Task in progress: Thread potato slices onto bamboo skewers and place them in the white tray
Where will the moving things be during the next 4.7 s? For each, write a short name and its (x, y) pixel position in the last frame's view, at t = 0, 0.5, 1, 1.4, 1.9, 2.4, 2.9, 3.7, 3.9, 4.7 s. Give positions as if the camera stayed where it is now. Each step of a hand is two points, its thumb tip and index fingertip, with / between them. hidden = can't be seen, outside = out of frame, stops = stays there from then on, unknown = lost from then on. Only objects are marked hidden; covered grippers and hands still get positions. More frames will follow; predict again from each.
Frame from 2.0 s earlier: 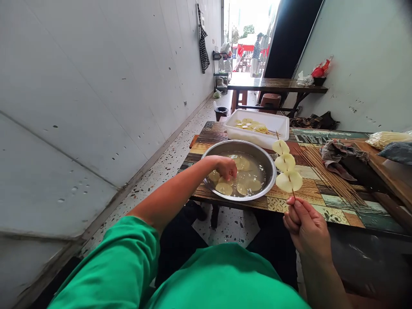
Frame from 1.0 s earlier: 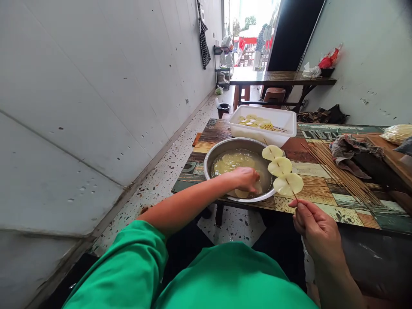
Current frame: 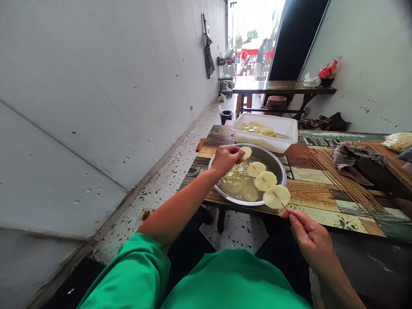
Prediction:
bamboo skewer with potato slices: (266, 182) (266, 180) (263, 180) (261, 179) (267, 180) (270, 182) (275, 174) (283, 162) (296, 136) hidden
small potato slice: (245, 153) (246, 152) (244, 152) (245, 155) (248, 152) (248, 151) (252, 151) (267, 146) (285, 123) hidden
left hand: (246, 151)/(244, 154) (246, 153)/(245, 154) (246, 152)/(242, 154) (244, 157)/(243, 159) (247, 152)/(247, 156) (246, 149)/(245, 150) (248, 148)/(250, 150) (243, 167)/(244, 167) (240, 179)/(241, 181) (243, 188)/(238, 191)

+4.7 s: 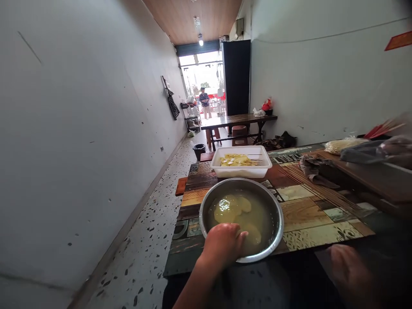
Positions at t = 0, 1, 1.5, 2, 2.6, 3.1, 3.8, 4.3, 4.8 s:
thin bamboo skewer: hidden hidden hidden (318, 183) (288, 249) (271, 232) (270, 233) (270, 239) (270, 232)
left hand: (245, 234)/(241, 237) (239, 240)/(233, 232) (239, 234)/(236, 230) unknown
right hand: (330, 249)/(324, 249) (322, 287)/(327, 294) (319, 199)/(322, 198) (323, 192)/(327, 197) (296, 258)/(281, 246) (299, 265)/(284, 250) (298, 264)/(283, 250) (291, 261)/(285, 273) (293, 257)/(283, 252)

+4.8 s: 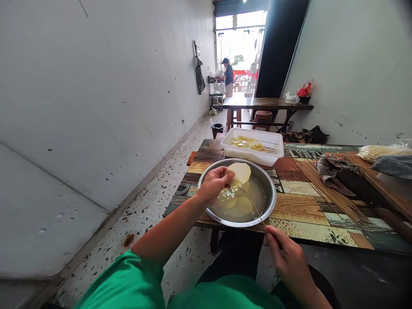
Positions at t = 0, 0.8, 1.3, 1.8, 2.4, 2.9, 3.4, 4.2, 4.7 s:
thin bamboo skewer: (257, 211) (277, 223) (268, 226) (268, 217) (263, 224) (265, 214) (265, 215) (271, 177) (282, 186)
large potato slice: (238, 174) (252, 174) (249, 177) (249, 178) (247, 178) (253, 184) (261, 187) (276, 183) (288, 195)
left hand: (238, 173)/(233, 174) (247, 171)/(244, 174) (249, 173)/(241, 177) (248, 174)/(240, 178) (247, 177)/(240, 179) (252, 180)/(244, 184) (258, 187)/(252, 193) (244, 184)/(247, 178) unknown
right hand: (270, 236)/(263, 230) (268, 212)/(259, 213) (265, 220)/(259, 218) (268, 222)/(261, 212) (259, 217)/(255, 223) (266, 223)/(260, 212) (265, 220)/(257, 225) (281, 208)/(274, 211) (295, 219)/(288, 220)

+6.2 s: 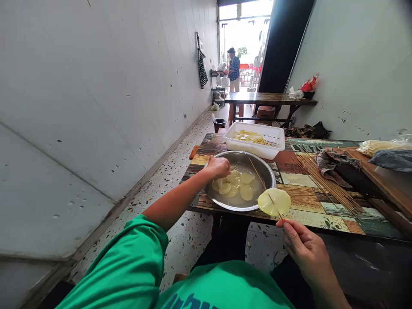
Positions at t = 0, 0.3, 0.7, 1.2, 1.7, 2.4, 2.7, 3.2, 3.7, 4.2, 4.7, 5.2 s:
thin bamboo skewer: (267, 191) (264, 193) (278, 192) (262, 201) (260, 193) (261, 195) (261, 194) (260, 195) (259, 193) (258, 194) (260, 193) (260, 188)
large potato slice: (274, 203) (271, 205) (284, 201) (269, 209) (268, 204) (270, 205) (270, 206) (269, 206) (266, 204) (265, 205) (266, 206) (265, 196)
pale potato slice: hidden hidden hidden (237, 166) (233, 163) (240, 159) (241, 159) (241, 158) (241, 159) (242, 159) (247, 161) (257, 173)
left hand: (229, 175)/(229, 175) (239, 184)/(236, 181) (235, 203)/(235, 192) (237, 164)/(234, 163) (236, 158)/(237, 158) (242, 164)/(240, 164) (242, 161)/(240, 164) (241, 161)/(240, 161) (241, 158)/(239, 162) (240, 156)/(239, 159) (244, 160)/(245, 164) (254, 171)/(254, 177)
right hand: (282, 225)/(276, 226) (279, 224)/(273, 227) (290, 224)/(286, 224) (279, 230)/(273, 231) (278, 224)/(271, 225) (280, 227)/(273, 228) (280, 228)/(274, 229) (280, 229)/(273, 230) (276, 225)/(269, 224) (274, 225)/(267, 225) (274, 225)/(266, 227) (272, 218)/(264, 217)

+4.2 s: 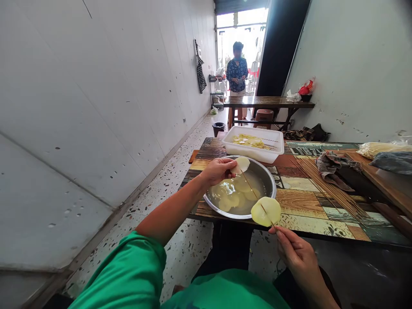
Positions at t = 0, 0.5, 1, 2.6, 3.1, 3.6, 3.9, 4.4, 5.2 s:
large potato slice: (266, 212) (267, 213) (266, 203) hidden hidden hidden (269, 208) stops
pale potato slice: (241, 165) (246, 167) (257, 179) hidden hidden hidden (257, 189) stops
left hand: (239, 162)/(238, 164) (243, 165)/(244, 169) (254, 177)/(254, 183) (230, 175)/(233, 172) (247, 183)/(249, 179) (247, 169)/(242, 166) (243, 164)/(237, 163) (243, 167)/(239, 166) (238, 164)/(239, 164)
right hand: (276, 233)/(268, 233) (276, 234)/(268, 235) (274, 226)/(265, 224) unknown

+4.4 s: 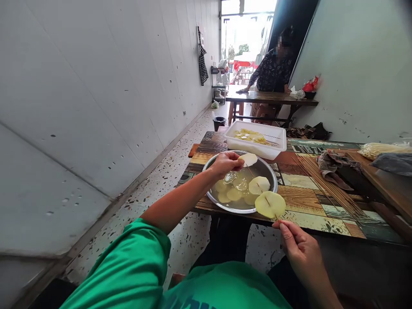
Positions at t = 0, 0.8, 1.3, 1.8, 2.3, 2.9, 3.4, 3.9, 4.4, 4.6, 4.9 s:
oval potato slice: (248, 160) (248, 158) (241, 150) (244, 159) (244, 164) (247, 165) (253, 170) (254, 169) (255, 169) (254, 169) (252, 170)
left hand: (245, 162)/(241, 161) (241, 159)/(242, 159) (239, 152)/(237, 154) (240, 154)/(241, 155) (241, 159)/(242, 161) (245, 162)/(243, 162) (249, 173)/(247, 164) (250, 165)/(252, 161) (255, 169)/(253, 161) (255, 172)/(251, 162) (251, 169)/(249, 162)

